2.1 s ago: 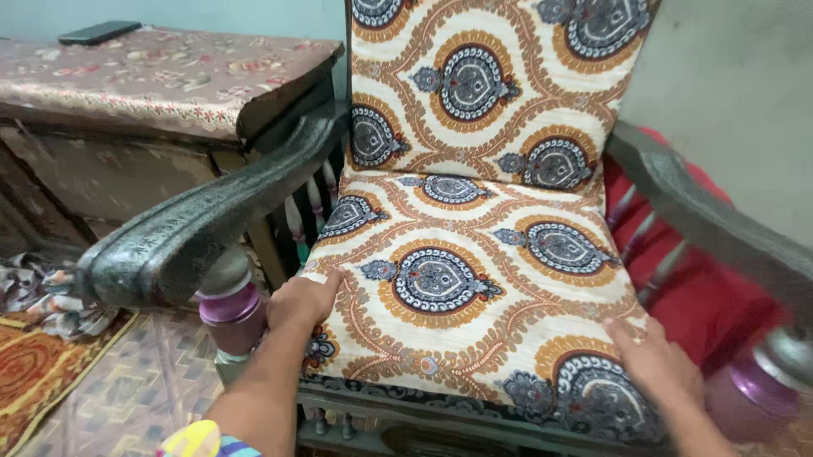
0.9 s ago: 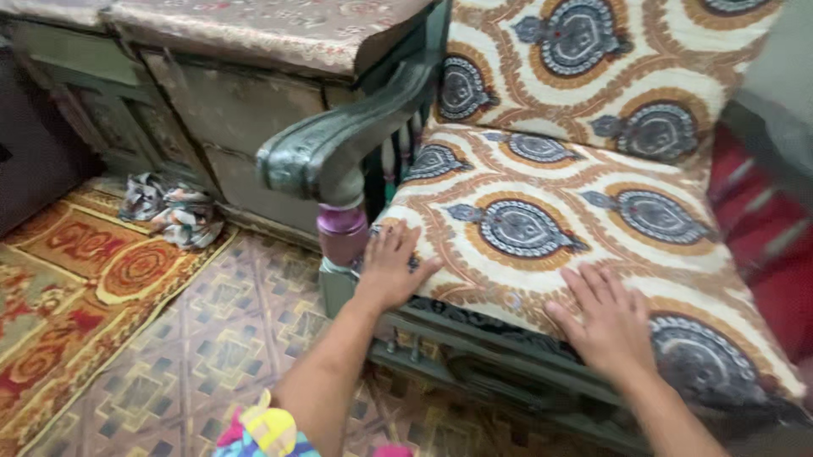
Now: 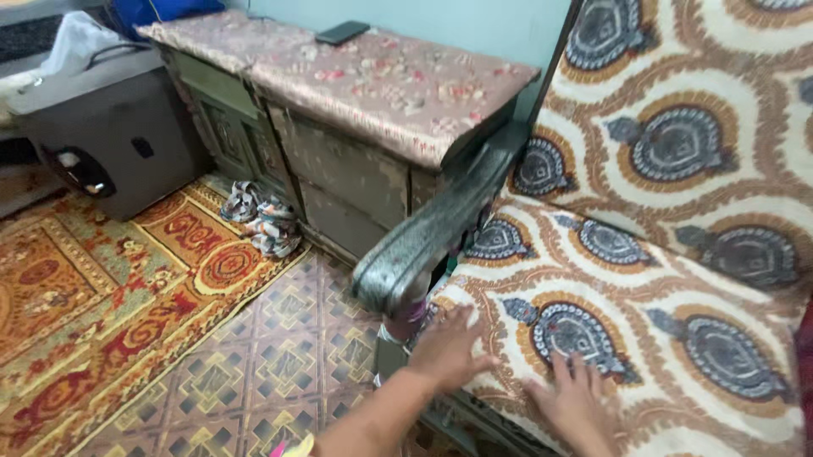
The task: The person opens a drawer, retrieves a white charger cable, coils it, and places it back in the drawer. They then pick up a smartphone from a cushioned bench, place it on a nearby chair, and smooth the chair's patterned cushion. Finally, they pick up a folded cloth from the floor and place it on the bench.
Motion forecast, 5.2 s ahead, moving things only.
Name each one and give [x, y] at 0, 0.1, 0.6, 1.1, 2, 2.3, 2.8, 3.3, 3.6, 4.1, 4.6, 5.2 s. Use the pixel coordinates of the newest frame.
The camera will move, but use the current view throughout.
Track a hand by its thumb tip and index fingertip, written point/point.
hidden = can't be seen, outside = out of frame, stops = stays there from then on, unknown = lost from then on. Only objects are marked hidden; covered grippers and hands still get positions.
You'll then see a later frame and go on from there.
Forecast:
white, orange and teal patterned cloth: [263, 220] [263, 220] [263, 220] [263, 220] [263, 220] [263, 220] [263, 220] [263, 220] [263, 220] [291, 247] [256, 221] [163, 65]
left hand: [499, 361]/[486, 319] [504, 358]/[500, 319] [149, 123]/[195, 65] unknown
right hand: [524, 378]/[556, 347] [522, 349]/[543, 324] [181, 114]/[214, 71] unknown

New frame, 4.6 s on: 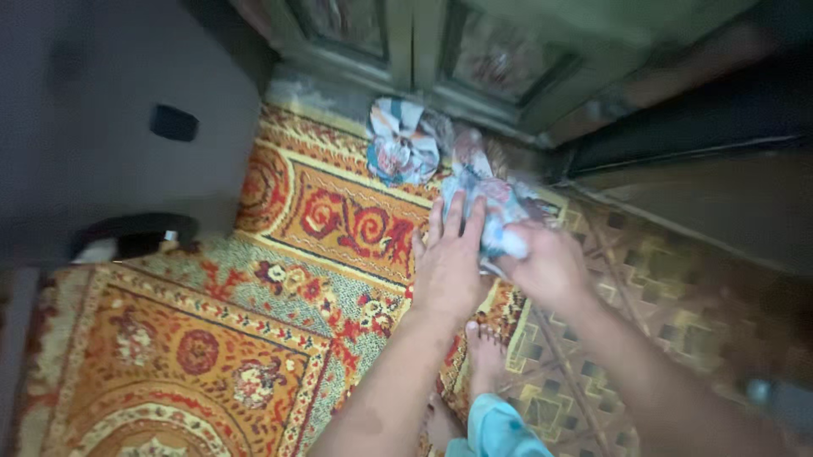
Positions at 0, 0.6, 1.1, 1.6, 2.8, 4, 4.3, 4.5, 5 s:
right hand: [504, 263]/[502, 237] outside unknown

